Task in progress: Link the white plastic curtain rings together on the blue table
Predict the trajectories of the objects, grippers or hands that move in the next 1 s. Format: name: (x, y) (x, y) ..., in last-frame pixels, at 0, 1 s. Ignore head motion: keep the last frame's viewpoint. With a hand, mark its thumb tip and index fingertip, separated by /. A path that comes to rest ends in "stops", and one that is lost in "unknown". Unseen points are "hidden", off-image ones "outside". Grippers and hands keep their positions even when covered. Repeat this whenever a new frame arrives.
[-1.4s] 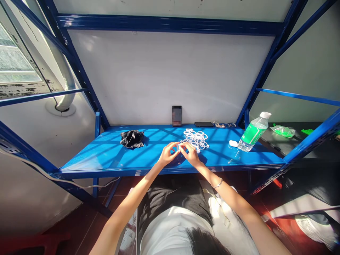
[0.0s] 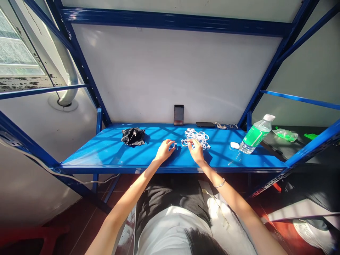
left hand: (175, 147)/(176, 142) (165, 144)/(164, 137)
right hand: (190, 142)/(187, 142) (185, 150)/(183, 150)

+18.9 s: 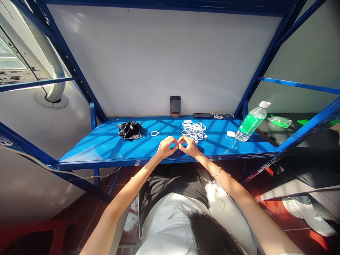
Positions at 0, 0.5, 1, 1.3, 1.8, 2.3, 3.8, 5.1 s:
left hand: (178, 144)/(178, 143) (177, 143)/(178, 143) (178, 144)/(178, 143) (177, 144)/(178, 143) (180, 147)/(181, 142) (181, 147)/(181, 140) (180, 146)/(180, 140) (179, 144)/(180, 136)

